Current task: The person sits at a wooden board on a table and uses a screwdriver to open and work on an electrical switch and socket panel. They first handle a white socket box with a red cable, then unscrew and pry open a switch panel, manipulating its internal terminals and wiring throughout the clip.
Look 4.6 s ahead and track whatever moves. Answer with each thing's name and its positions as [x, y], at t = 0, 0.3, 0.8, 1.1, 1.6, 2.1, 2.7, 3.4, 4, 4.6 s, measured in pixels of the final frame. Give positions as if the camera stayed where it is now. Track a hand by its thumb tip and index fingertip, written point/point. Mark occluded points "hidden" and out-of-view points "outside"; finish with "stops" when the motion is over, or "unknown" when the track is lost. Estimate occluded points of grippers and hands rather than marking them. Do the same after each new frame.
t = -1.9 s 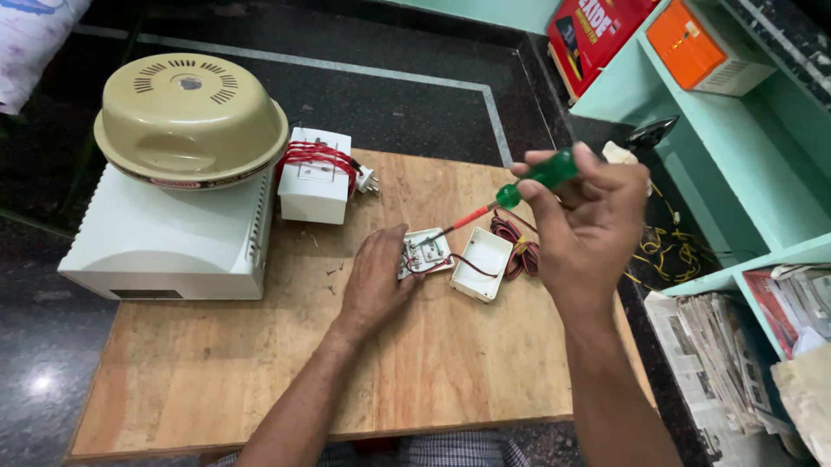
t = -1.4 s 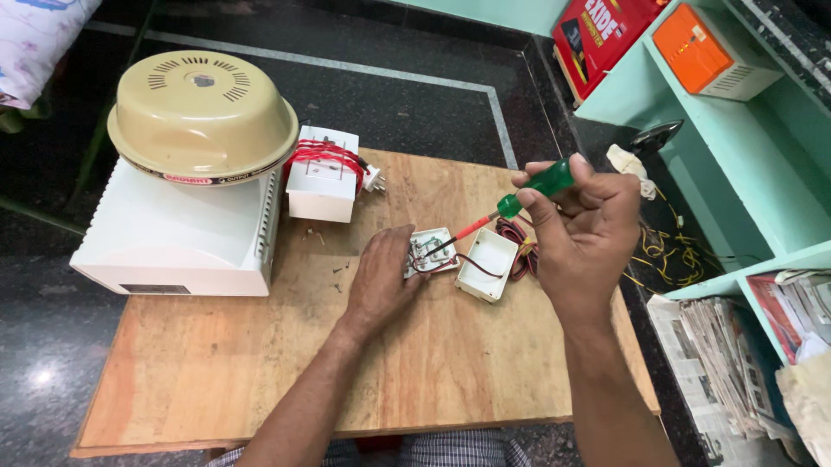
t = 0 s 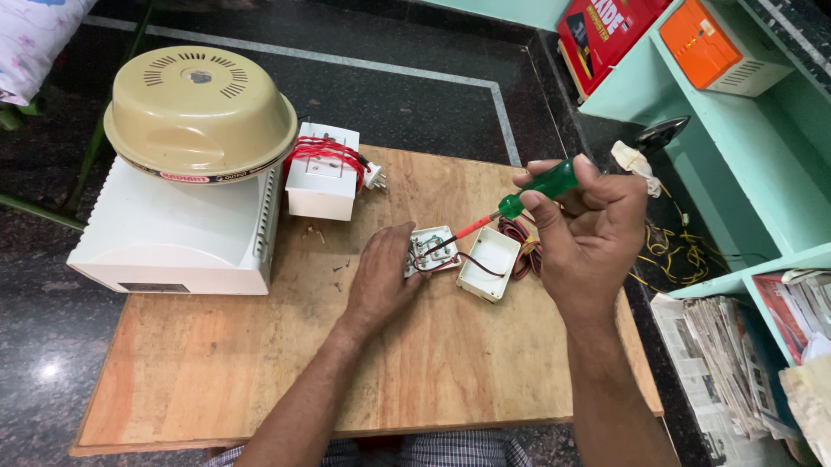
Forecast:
green-handled screwdriver: [501, 211] [501, 212] [499, 211] [493, 211] [491, 206] [490, 207] [486, 198] [487, 196] [481, 192] [473, 174]
left hand: [424, 274]/[410, 222] [424, 273]/[410, 223] [422, 272]/[410, 223] [419, 272]/[407, 220] [417, 272]/[408, 222] [422, 272]/[407, 219] [420, 273]/[404, 220] [389, 232]/[391, 216] [409, 237]/[412, 224] [411, 268]/[398, 211]
right hand: [530, 194]/[574, 176] [532, 195]/[573, 179] [526, 191]/[569, 175] [525, 181]/[558, 178] [511, 177]/[557, 152] [518, 177]/[550, 155] [505, 172]/[541, 130] [477, 195]/[483, 175] [465, 199]/[478, 193] [459, 184]/[469, 181]

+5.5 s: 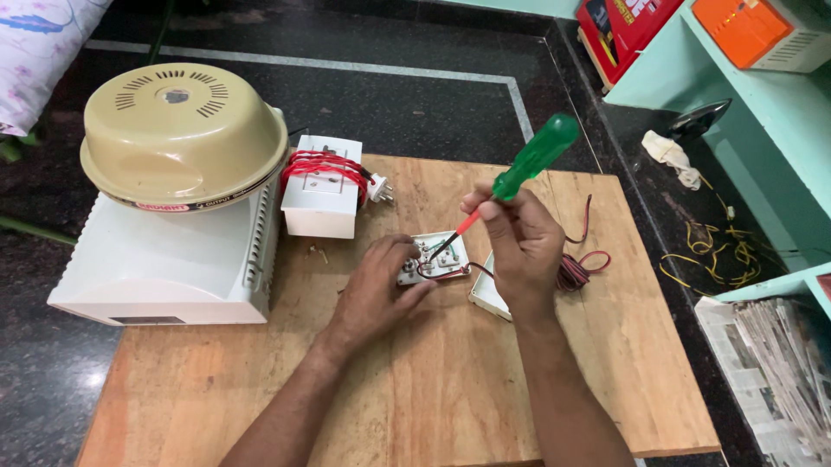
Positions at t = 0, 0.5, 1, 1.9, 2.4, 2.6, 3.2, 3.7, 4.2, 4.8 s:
green-handled screwdriver: [500, 192] [496, 195] [507, 192] [533, 181] [533, 180] [535, 178] [532, 180] [528, 182] [524, 183] [513, 185]
left hand: [429, 286]/[415, 255] [420, 293]/[421, 274] [421, 267]/[419, 257] [427, 263]/[425, 257] [424, 265]/[426, 258] [424, 266]/[423, 259] [425, 264]/[423, 257] [418, 259]/[428, 249] [425, 287]/[409, 225] [425, 286]/[410, 225]
right hand: [484, 207]/[482, 189] [480, 209]/[478, 193] [496, 202]/[484, 176] [516, 195]/[513, 175] [517, 195]/[514, 175] [519, 194]/[516, 175] [516, 194]/[513, 175] [513, 196]/[511, 177] [506, 197]/[505, 181] [498, 201]/[499, 183]

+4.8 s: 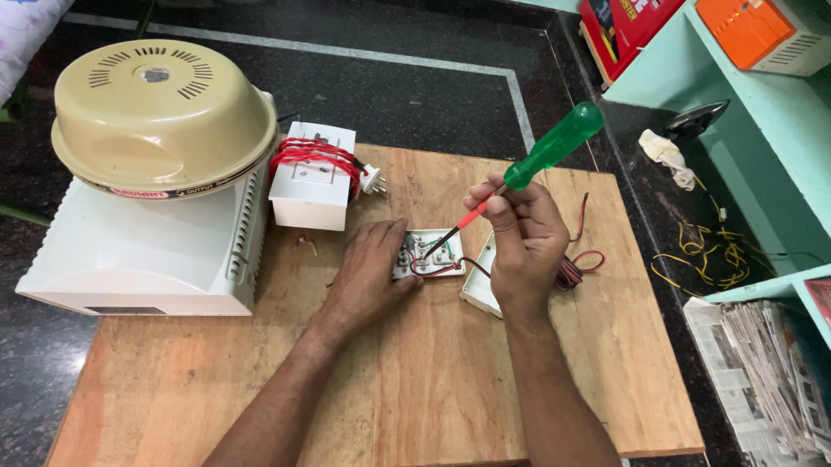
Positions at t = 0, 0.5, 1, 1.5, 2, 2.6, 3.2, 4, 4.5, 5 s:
green-handled screwdriver: [510, 182] [503, 191] [499, 185] [491, 176] [496, 180] [484, 183] [475, 190] [481, 185] [506, 174] [510, 173]
left hand: [417, 281]/[403, 218] [418, 282]/[405, 218] [421, 284]/[407, 219] [422, 280]/[408, 219] [421, 281]/[408, 220] [431, 256]/[433, 241] [442, 287]/[420, 220] [413, 279]/[404, 221] stops
right hand: [494, 198]/[495, 179] [474, 204]/[494, 197] [466, 204]/[484, 188] [466, 203]/[468, 193] [465, 207]/[464, 198] [452, 211]/[453, 199] [492, 165]/[521, 119] [507, 151]/[537, 121] [542, 134]/[588, 96] [550, 132]/[593, 101]

